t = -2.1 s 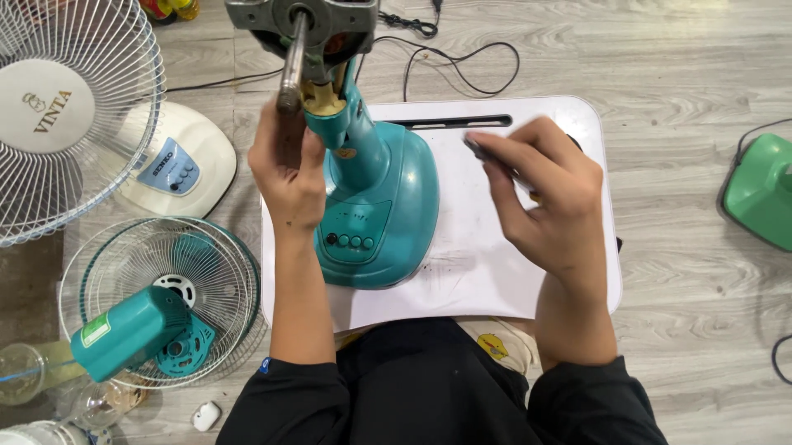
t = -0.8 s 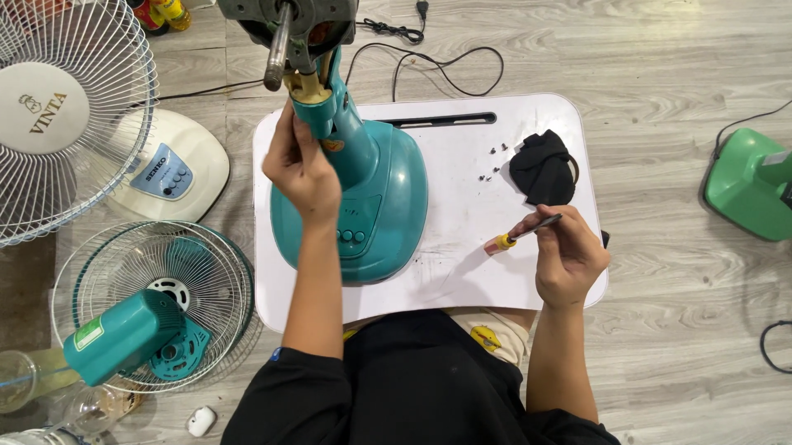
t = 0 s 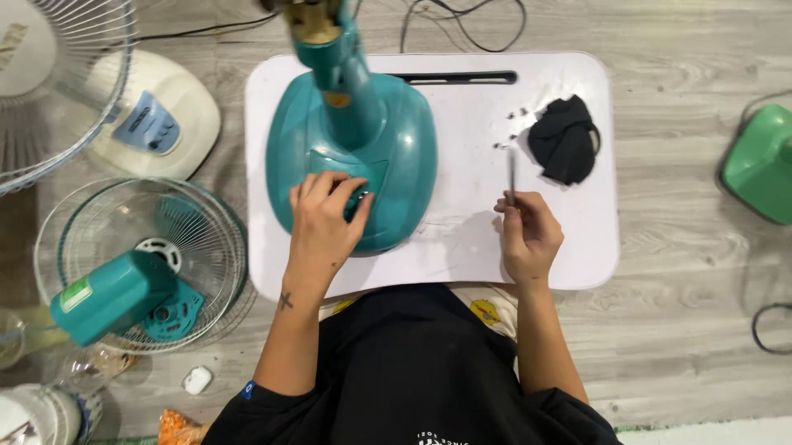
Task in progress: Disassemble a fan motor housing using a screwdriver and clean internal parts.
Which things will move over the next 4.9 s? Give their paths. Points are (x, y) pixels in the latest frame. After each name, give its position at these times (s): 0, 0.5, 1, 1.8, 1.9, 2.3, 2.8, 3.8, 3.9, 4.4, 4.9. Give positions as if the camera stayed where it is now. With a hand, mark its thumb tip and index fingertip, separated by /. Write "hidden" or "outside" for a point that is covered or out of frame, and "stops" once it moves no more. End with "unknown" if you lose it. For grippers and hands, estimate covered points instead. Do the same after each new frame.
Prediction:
red and yellow screwdriver: (511, 192) (533, 208) (527, 205) (524, 204) (523, 203) (519, 203) (473, 174) (487, 110) (490, 103) (504, 93) (512, 85)
metal fan motor with teal neck joint: (309, 15) (309, 15) (309, 15) (309, 15) (309, 15) (309, 15) (309, 15) outside outside outside outside
left hand: (372, 195)/(366, 184) (402, 174)/(413, 167) (461, 150)/(472, 135) (496, 136)/(499, 139) (496, 128)/(497, 134) (526, 129)/(536, 118) (416, 130)/(416, 113) (333, 30)/outside (334, 35)/outside (335, 29)/outside (322, 27)/(308, 8)
right hand: (510, 205)/(508, 194) (526, 221)/(535, 191) (522, 221)/(528, 191) (513, 227)/(527, 191) (512, 226)/(525, 191) (507, 233)/(520, 193) (518, 203)/(523, 180) (542, 134)/(519, 100) (553, 134)/(523, 110) (549, 124)/(559, 77) (588, 126)/(680, 81)

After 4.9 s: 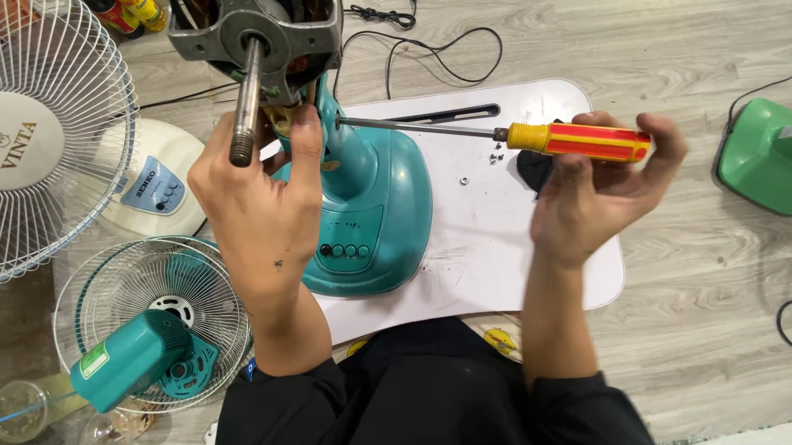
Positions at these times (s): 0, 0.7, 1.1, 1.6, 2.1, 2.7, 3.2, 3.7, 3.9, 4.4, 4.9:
red and yellow screwdriver: (495, 133) (492, 128) (491, 136) (496, 131) (495, 135) (494, 131) (522, 186) (465, 213) (449, 218) stops
metal fan motor with teal neck joint: (261, 44) (266, 45) (268, 45) (266, 47) (270, 47) (273, 48) (275, 49) (281, 45) (280, 39) stops
left hand: (311, 114)/(297, 97) (325, 115)/(309, 103) (325, 110)/(311, 108) (320, 112)/(309, 111) (325, 107)/(316, 106) (322, 112)/(312, 98) (326, 109)/(315, 100) (326, 120)/(334, 63) (325, 116)/(334, 70) (338, 119)/(347, 86) (328, 117)/(344, 63)
right hand: (572, 166)/(653, 119) (590, 150)/(653, 114) (591, 163)/(646, 114) (596, 155)/(659, 116) (581, 163)/(646, 103) (567, 153)/(662, 108) (556, 218)/(591, 208) (473, 246)/(485, 225) (446, 199)/(449, 183) (345, 135)/(347, 110) (346, 135)/(348, 110)

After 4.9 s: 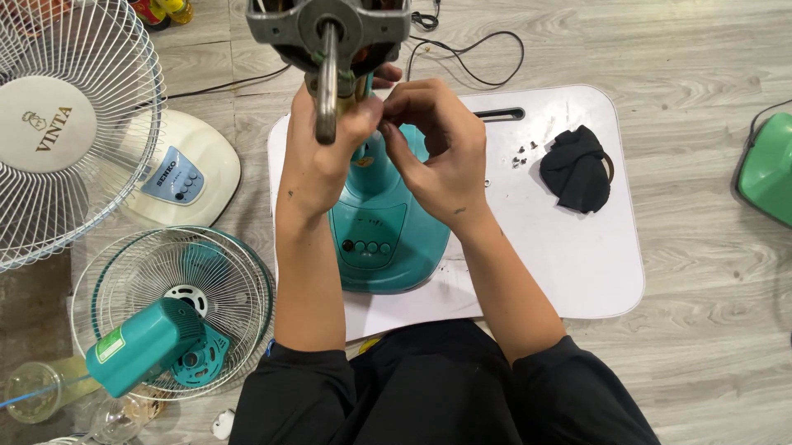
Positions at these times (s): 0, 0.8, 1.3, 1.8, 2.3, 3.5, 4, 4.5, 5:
metal fan motor with teal neck joint: (330, 31) (342, 37) (349, 37) (357, 39) (354, 43) (336, 60) (329, 44) (352, 38) (386, 62)
teal fan base with column: (377, 208) (377, 208) (377, 208) (383, 212) (386, 217) (389, 216) (390, 211) (391, 220) (388, 230)
silver pivot bolt: hidden hidden hidden hidden hidden (499, 121) (510, 186) hidden hidden
left hand: (370, 113)/(387, 61) (381, 112)/(386, 63) (382, 118)/(390, 63) (386, 121)/(394, 61) (388, 129)/(390, 65) (381, 153)/(400, 80) (376, 134)/(395, 62) (384, 147)/(396, 94) (388, 180)/(393, 127)
right hand: (381, 132)/(387, 108) (383, 135)/(395, 115) (388, 136)/(400, 118) (388, 133)/(395, 103) (394, 149)/(401, 134) (502, 137)/(515, 121) (507, 199)/(514, 190) (387, 207)/outside (363, 149)/outside

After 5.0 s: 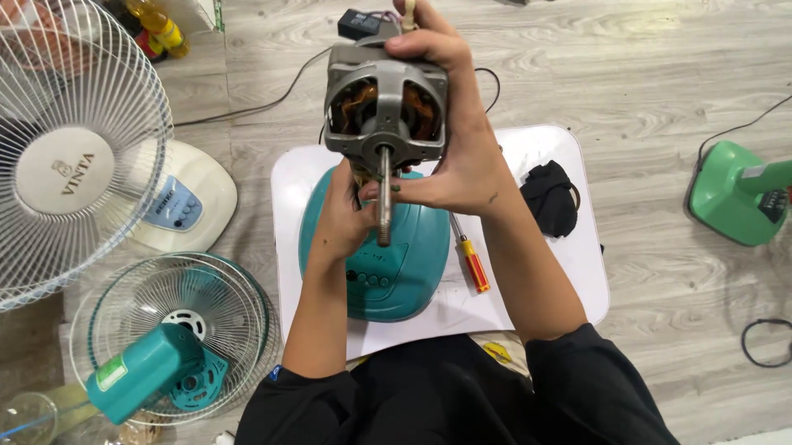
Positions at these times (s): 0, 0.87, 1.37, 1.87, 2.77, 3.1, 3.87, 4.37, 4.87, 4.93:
metal fan motor with teal neck joint: (386, 105) (392, 107) (398, 107) (493, 20) (543, 26) (533, 43) (492, 75) (467, 82) (572, 41) (576, 52)
teal fan base with column: (381, 251) (372, 254) (368, 258) (370, 254) (361, 230) (356, 227) (363, 225) (366, 222) (370, 236) (371, 239)
left hand: (386, 210)/(387, 158) (417, 213)/(396, 172) (417, 217)/(398, 172) (417, 219)/(397, 171) (421, 228)/(403, 174) (420, 233)/(403, 175) (419, 220)/(401, 174) (422, 219)/(403, 173) (420, 216)/(396, 163) (419, 214)/(397, 161)
right hand: (365, 183)/(396, 51) (353, 157)/(413, 60) (355, 169)/(430, 37) (520, 16)/outside (535, 35)/outside (542, 62)/(558, 30) (536, 71)/(504, 57) (512, 66)/(474, 66) (615, 75)/(602, 1) (612, 99)/(628, 18)

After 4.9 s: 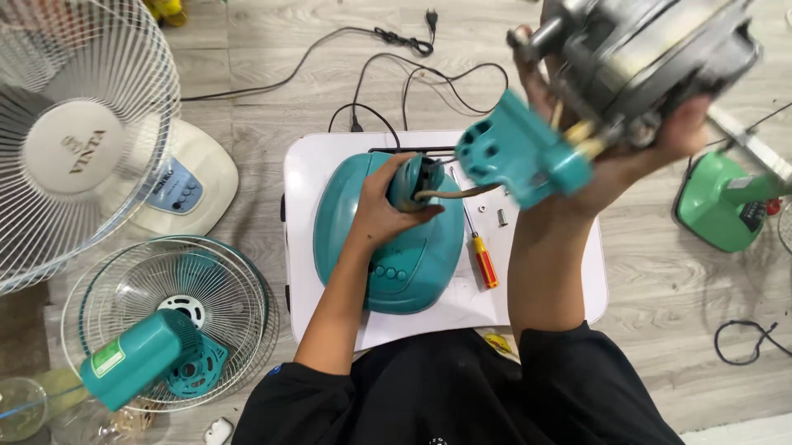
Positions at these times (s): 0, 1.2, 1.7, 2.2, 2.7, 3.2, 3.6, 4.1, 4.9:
metal fan motor with teal neck joint: (637, 68) (462, 320) (407, 376) (404, 361) (406, 345) (404, 340) (406, 337) (422, 338) (456, 325)
teal fan base with column: (391, 235) (389, 256) stops
black cloth: (562, 202) (562, 202) (562, 202) (562, 202) (562, 202) (562, 202) (562, 202) (562, 202) (568, 182)
wire torsion spring: hidden hidden (454, 358) hidden hidden hidden hidden (547, 285) (530, 277)
left hand: (439, 212)/(422, 157) (414, 267)/(414, 228) (398, 309)/(439, 253) (397, 318)/(433, 257) (405, 319)/(430, 247) (400, 312)/(433, 244) (405, 299)/(438, 244) (421, 314)/(443, 233) (462, 319)/(468, 251)
right hand: (683, 123)/(686, 38) (482, 367)/(509, 298) (462, 293)/(431, 389) (415, 312)/(402, 308) (432, 325)/(420, 324) (427, 320)/(414, 326) (441, 333)/(424, 355) (535, 242)/(530, 234) (589, 181)/(590, 174)

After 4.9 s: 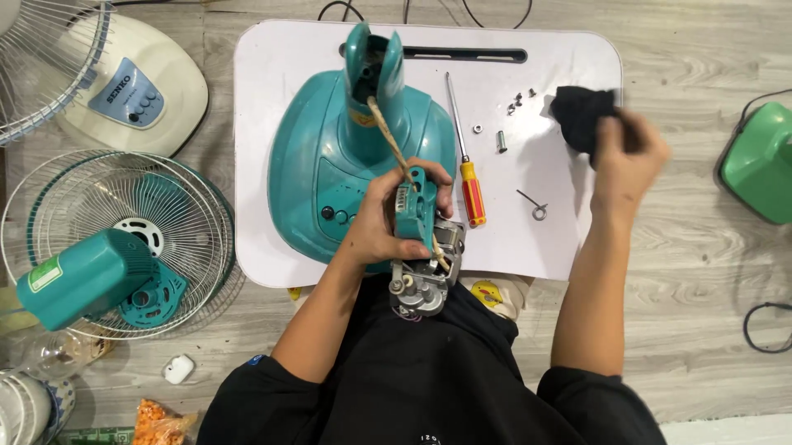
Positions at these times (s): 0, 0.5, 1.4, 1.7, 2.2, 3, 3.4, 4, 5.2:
metal fan motor with teal neck joint: (426, 266) (416, 270) (418, 261) (420, 259) (429, 262) (434, 254) (439, 255) (433, 251) (411, 247)
black cloth: (582, 119) (427, 216) (450, 226) (459, 231) (447, 247) (452, 230) (474, 236) (474, 226) (496, 189)
left hand: (433, 258)/(448, 181) (449, 248)/(452, 171) (450, 249)/(452, 172) (460, 252)/(441, 173) (465, 239)/(428, 180) (469, 222)/(429, 177) (470, 227)/(433, 177) (454, 269)/(448, 161) (411, 236)/(417, 195)
right hand: (607, 122)/(610, 112) (449, 231)/(432, 227) (494, 211)/(474, 200) (505, 216)/(502, 207) (442, 234)/(452, 228) (448, 233)/(451, 233) (465, 223)/(471, 223) (491, 213)/(500, 211) (559, 180)/(559, 171)

